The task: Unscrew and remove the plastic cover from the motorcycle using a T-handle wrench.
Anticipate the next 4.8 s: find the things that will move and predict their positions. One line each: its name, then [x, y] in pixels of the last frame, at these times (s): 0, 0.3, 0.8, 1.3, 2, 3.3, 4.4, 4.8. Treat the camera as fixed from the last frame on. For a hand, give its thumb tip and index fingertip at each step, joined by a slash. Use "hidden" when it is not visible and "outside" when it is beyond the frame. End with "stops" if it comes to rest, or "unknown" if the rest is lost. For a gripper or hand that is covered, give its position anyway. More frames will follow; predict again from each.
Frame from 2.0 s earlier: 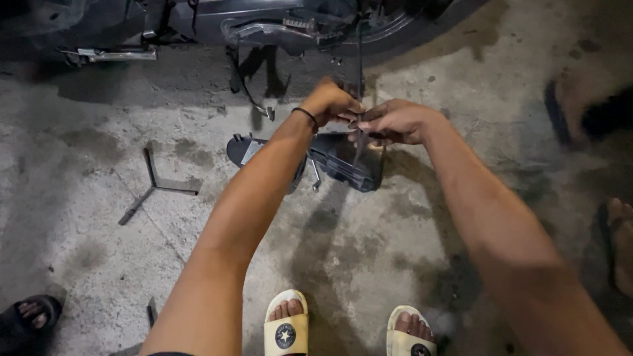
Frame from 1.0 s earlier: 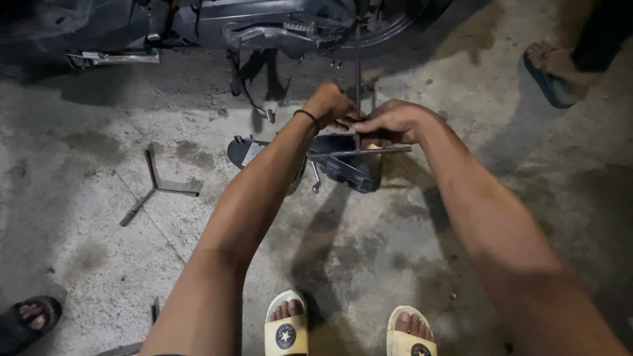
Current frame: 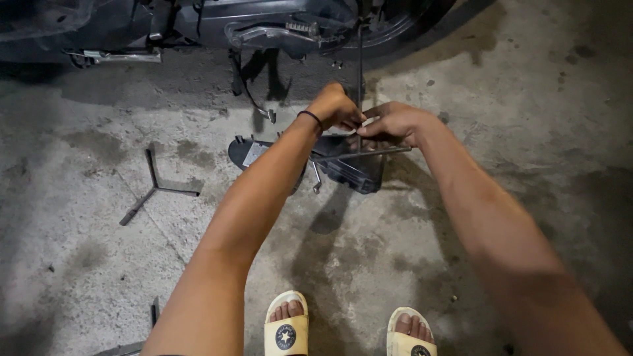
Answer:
left hand: [375, 131]/[357, 124] [377, 124]/[360, 118] [378, 131]/[361, 118] [369, 120]/[364, 115] [366, 115]/[360, 105] [365, 117]/[354, 107] [367, 125]/[357, 117] [363, 114]/[352, 105]
right hand: [350, 135]/[357, 123] [356, 130]/[363, 115] [356, 132]/[360, 118] [353, 134]/[357, 119] [356, 132]/[355, 113] stops

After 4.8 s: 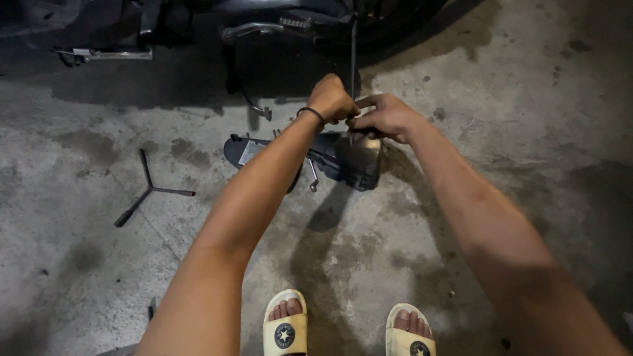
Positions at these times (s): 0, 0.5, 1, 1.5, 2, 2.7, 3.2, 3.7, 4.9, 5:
long metal T-handle wrench: [353, 89] [356, 91] [355, 88] [359, 89] [361, 91] [360, 92] [364, 102] [366, 104] [359, 100] [359, 103]
left hand: [357, 113]/[346, 104] [359, 112]/[349, 114] [362, 112]/[346, 108] [366, 115]/[351, 111] [362, 114]/[349, 109] [363, 116]/[356, 112] [367, 124]/[357, 125] [370, 130]/[361, 125] [367, 123]/[352, 124] [362, 122]/[352, 122]
right hand: [343, 125]/[354, 110] [349, 127]/[356, 113] [352, 124]/[360, 124] [355, 122]/[362, 124] [361, 127]/[365, 124] [359, 127]/[365, 126] [363, 135]/[369, 133] [363, 143]/[367, 139] [358, 135]/[361, 134] [359, 136]/[360, 136]

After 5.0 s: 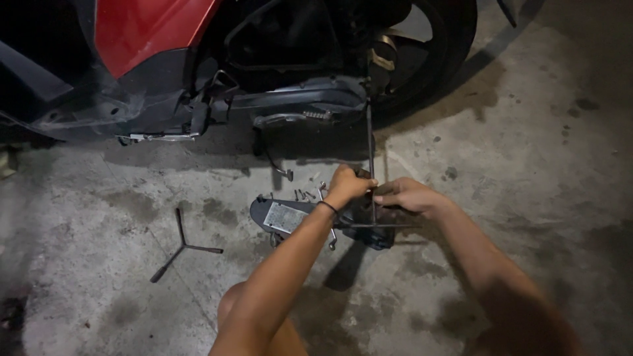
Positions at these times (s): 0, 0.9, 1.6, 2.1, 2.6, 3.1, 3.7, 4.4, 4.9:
left hand: [376, 184]/[365, 182] [380, 191]/[364, 189] [376, 195]/[357, 186] [379, 191]/[365, 186] [373, 186]/[365, 176] [375, 201]/[368, 200] [374, 191]/[362, 190] [370, 187]/[365, 189] [369, 183]/[367, 187]
right hand: [372, 200]/[374, 197] [372, 201]/[377, 196] [367, 206]/[371, 199] [362, 204]/[369, 206] [370, 204]/[369, 202] [370, 203]/[371, 202] [366, 204]/[370, 199] [360, 210]/[369, 199] [372, 204]/[372, 197]

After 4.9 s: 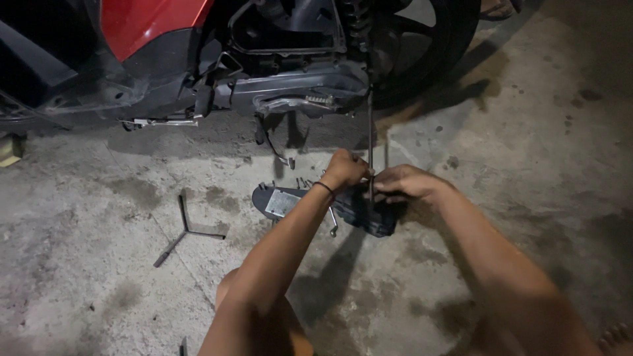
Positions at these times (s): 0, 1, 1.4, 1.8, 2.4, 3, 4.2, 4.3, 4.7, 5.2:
left hand: [369, 166]/[367, 171] [373, 176]/[365, 170] [378, 177]/[362, 172] [373, 175]/[360, 169] [374, 176]/[361, 168] [374, 175]/[368, 168] [383, 174]/[374, 163] stops
right hand: [372, 186]/[372, 181] [365, 187]/[370, 185] [365, 188]/[372, 187] [366, 193]/[372, 190] [365, 194]/[370, 189] [369, 191]/[371, 192] [372, 195]/[380, 193] stops

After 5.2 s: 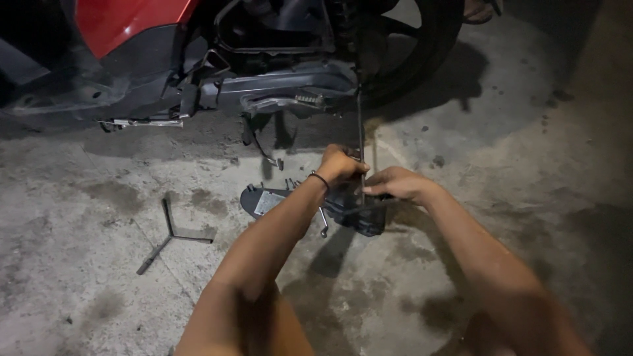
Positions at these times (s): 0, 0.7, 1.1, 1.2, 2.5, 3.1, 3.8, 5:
left hand: [368, 168]/[360, 160] [362, 174]/[356, 165] [365, 175]/[355, 168] [366, 177]/[352, 170] [366, 176]/[358, 168] [367, 175]/[358, 169] [364, 171]/[354, 168] [365, 172]/[353, 164]

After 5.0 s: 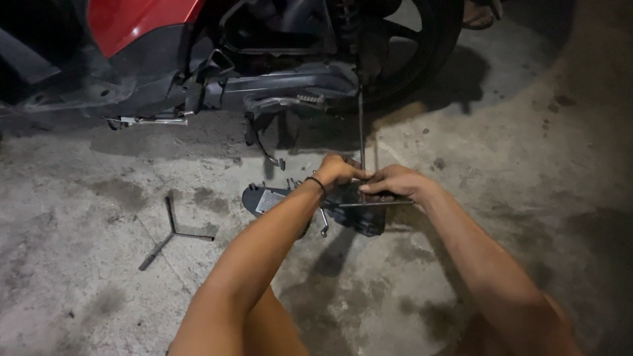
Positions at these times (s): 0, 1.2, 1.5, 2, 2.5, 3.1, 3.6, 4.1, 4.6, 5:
left hand: [368, 177]/[357, 170] [367, 171]/[365, 163] [370, 171]/[365, 164] [362, 165]/[362, 161] [349, 173]/[354, 166] [368, 169]/[362, 166] [369, 161]/[365, 163] [367, 168]/[360, 168] [369, 165]/[356, 165] [372, 173]/[356, 167]
right hand: [359, 189]/[366, 188] [361, 182]/[367, 182] [363, 183]/[365, 183] [360, 182]/[364, 181] [357, 181]/[361, 185] [365, 177]/[369, 173] stops

